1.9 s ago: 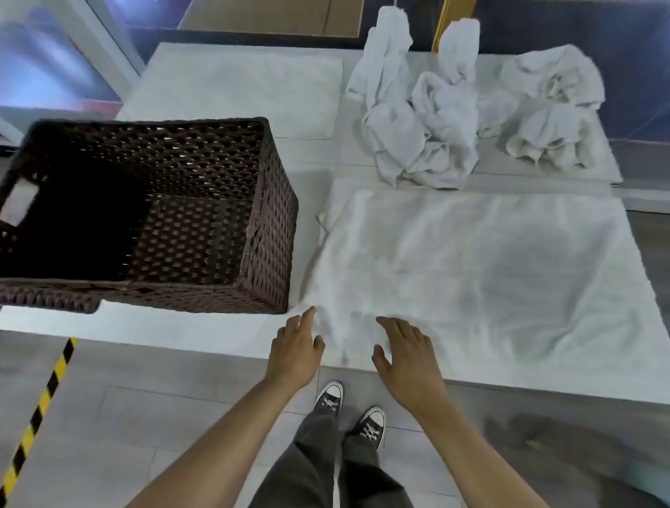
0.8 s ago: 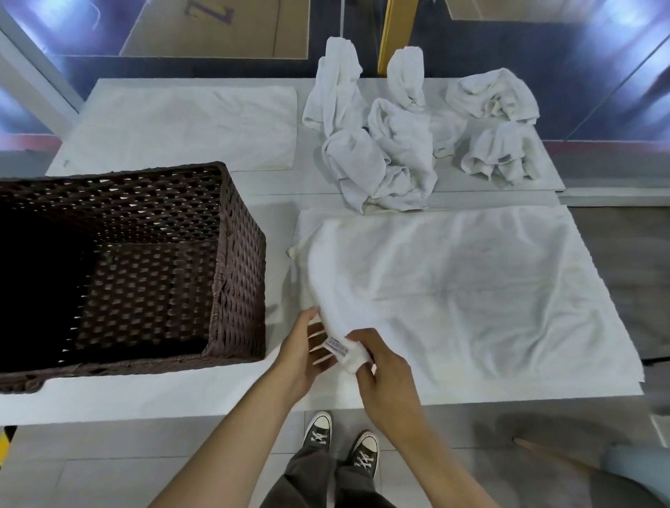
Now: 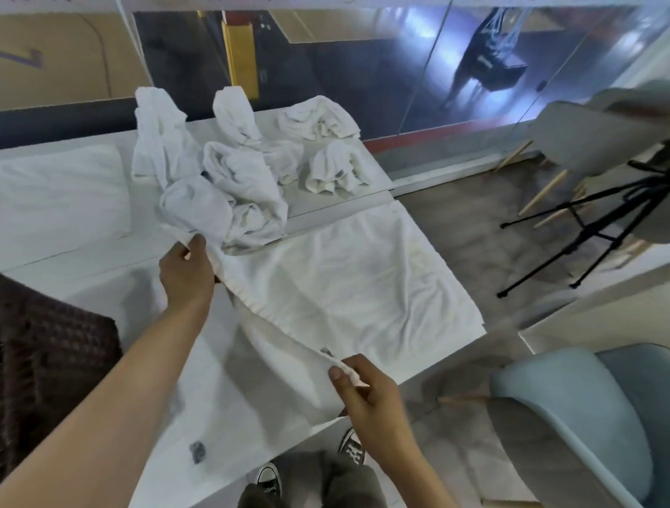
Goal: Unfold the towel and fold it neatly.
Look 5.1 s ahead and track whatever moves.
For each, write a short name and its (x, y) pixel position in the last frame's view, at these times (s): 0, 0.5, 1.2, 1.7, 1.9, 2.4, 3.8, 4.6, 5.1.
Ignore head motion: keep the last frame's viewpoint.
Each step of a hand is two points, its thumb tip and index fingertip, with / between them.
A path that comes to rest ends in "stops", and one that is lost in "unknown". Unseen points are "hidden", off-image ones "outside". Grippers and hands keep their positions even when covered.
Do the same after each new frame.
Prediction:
cream-white towel: (351, 304) (397, 284) (385, 291) (386, 282) (390, 280) (378, 291) (375, 263) (365, 261) (380, 246)
left hand: (201, 237)/(209, 259) (349, 182)/(339, 184) (392, 254)/(385, 250) (359, 352)/(348, 363) (360, 348)/(356, 355) (357, 359)/(348, 360) (310, 267)/(313, 284) (306, 290)/(290, 291) (328, 255)/(322, 268)
right hand: (338, 366)/(336, 378) (456, 304)/(454, 308) (474, 298)/(473, 303) (466, 308)/(473, 311) (461, 306)/(469, 323) (445, 314)/(439, 320) (429, 220)/(428, 225) (378, 289)/(371, 270) (355, 286)/(347, 271)

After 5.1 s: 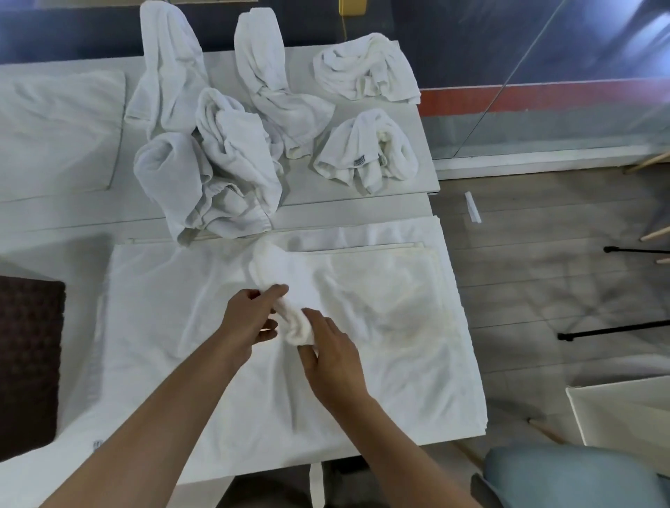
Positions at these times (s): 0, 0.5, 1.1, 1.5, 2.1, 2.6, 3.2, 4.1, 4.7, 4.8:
cream-white towel: (356, 293) (395, 293) (395, 292) (396, 294) (392, 323) (391, 316) (292, 298) (80, 240) (18, 223) (18, 224)
left hand: (284, 286)/(277, 297) (394, 261)/(380, 255) (368, 304)/(354, 306) (370, 299)/(355, 300) (365, 333)/(354, 335) (310, 359)/(294, 333) (271, 330)/(262, 304) (75, 269)/(54, 262) (88, 250)/(60, 234) (99, 256)/(72, 233)
right hand: (302, 339)/(300, 315) (414, 316)/(427, 306) (413, 307)/(445, 309) (414, 303)/(430, 317) (412, 331)/(414, 320) (410, 323)/(411, 313) (319, 303)/(321, 281) (113, 234)/(121, 207) (52, 203)/(38, 179) (53, 203)/(40, 178)

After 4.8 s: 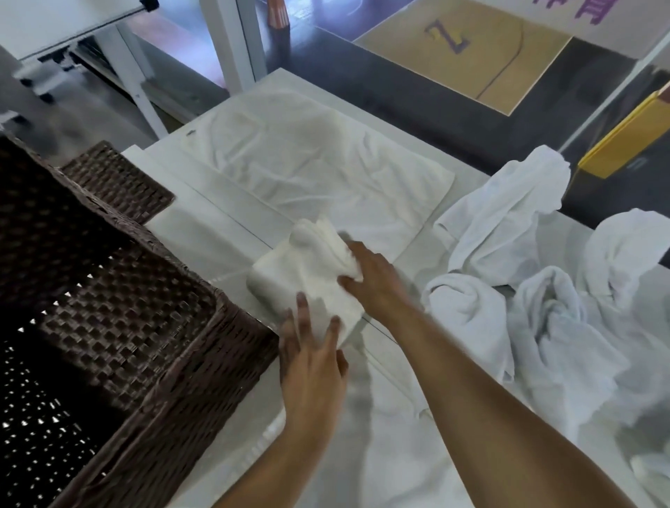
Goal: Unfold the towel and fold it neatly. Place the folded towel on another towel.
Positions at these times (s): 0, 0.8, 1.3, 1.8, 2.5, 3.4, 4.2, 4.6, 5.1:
bright white towel: (387, 461) (387, 461) (387, 461) (387, 461) outside outside outside outside outside
left hand: (338, 357)/(336, 318) (331, 329)/(339, 291) (302, 454)/(307, 393) outside outside outside outside outside/(341, 472) outside
right hand: (343, 276)/(349, 245) (394, 264)/(392, 244) (416, 460)/(412, 426) outside outside outside outside unknown

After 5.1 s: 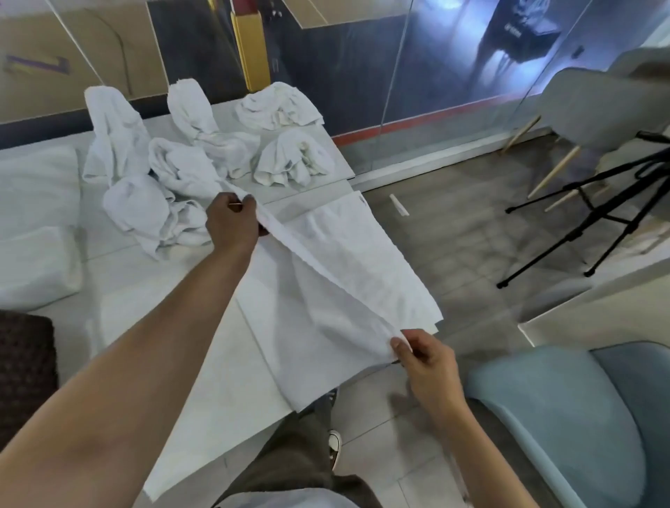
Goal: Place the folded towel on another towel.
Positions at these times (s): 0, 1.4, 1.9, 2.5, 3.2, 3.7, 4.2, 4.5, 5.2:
bright white towel: (330, 299) (327, 292) (329, 288) (332, 283) (324, 275) (322, 278) (325, 272) (325, 265) (351, 264)
left hand: (252, 195)/(250, 203) (316, 364)/(306, 373) (303, 361)/(305, 366) (278, 341)/(287, 334) (250, 238)/(250, 249) (255, 251)/(245, 260) (268, 255)/(266, 260) (277, 245)/(270, 253) (344, 215)/(339, 211)
right hand: (398, 338)/(397, 346) (435, 326)/(440, 337) (398, 317)/(388, 325) (430, 282)/(435, 270) (376, 198)/(376, 204) (363, 201)/(366, 193) (320, 288)/(315, 253) (307, 272)/(303, 258) (395, 235)/(396, 239)

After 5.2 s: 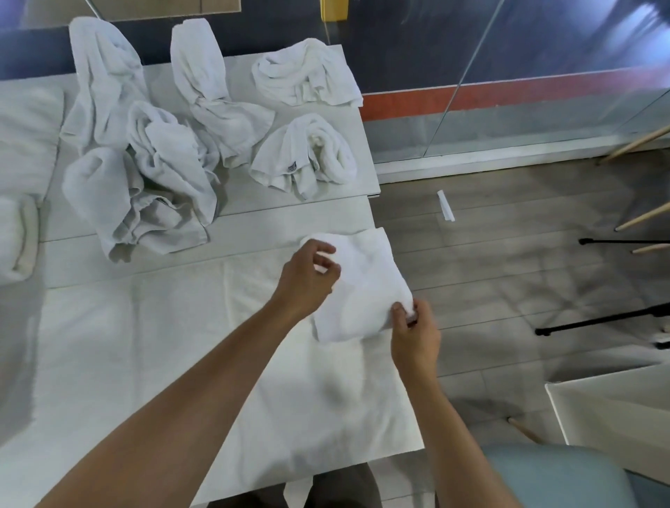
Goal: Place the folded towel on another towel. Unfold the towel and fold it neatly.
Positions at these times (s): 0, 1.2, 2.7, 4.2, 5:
bright white towel: (358, 285) (290, 294) outside outside outside
off-white creased towel: (209, 335) (209, 335) (209, 335) (209, 335) (266, 359)
left hand: (333, 271)/(329, 261) (247, 298)/(252, 293) outside (28, 387)/outside (51, 455)/(52, 453)
right hand: (400, 307)/(400, 312) (322, 312)/(297, 330) outside (56, 304)/(45, 282) (101, 440)/(105, 398)

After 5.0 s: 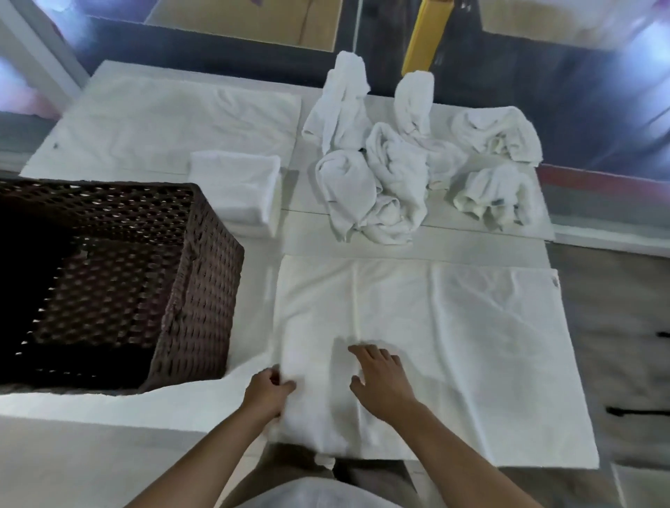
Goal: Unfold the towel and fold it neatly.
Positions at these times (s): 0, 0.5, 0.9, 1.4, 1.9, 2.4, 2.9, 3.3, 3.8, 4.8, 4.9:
off-white creased towel: (424, 356) (423, 354) (435, 351) (423, 343) (383, 338) (424, 341) (421, 340) (421, 336) (421, 331) (410, 353) (408, 359)
left hand: (294, 381)/(287, 380) (307, 378)/(306, 378) (319, 316)/(314, 316) (272, 281)/(268, 281) (270, 233)/(276, 246) (447, 233)/(438, 233) (527, 279)/(510, 266) (390, 403)/(374, 398) (379, 428)/(384, 435) (340, 453)/(353, 441) (341, 463)/(355, 443)
right hand: (351, 378)/(347, 346) (330, 425)/(320, 405) (342, 412)/(349, 409) (358, 425)/(351, 422) (358, 410)/(354, 405) (525, 415)/(528, 418) (562, 406)/(561, 408) (550, 420)/(554, 425) (536, 426)/(538, 436) (518, 491)/(520, 472) (516, 506)/(510, 482)

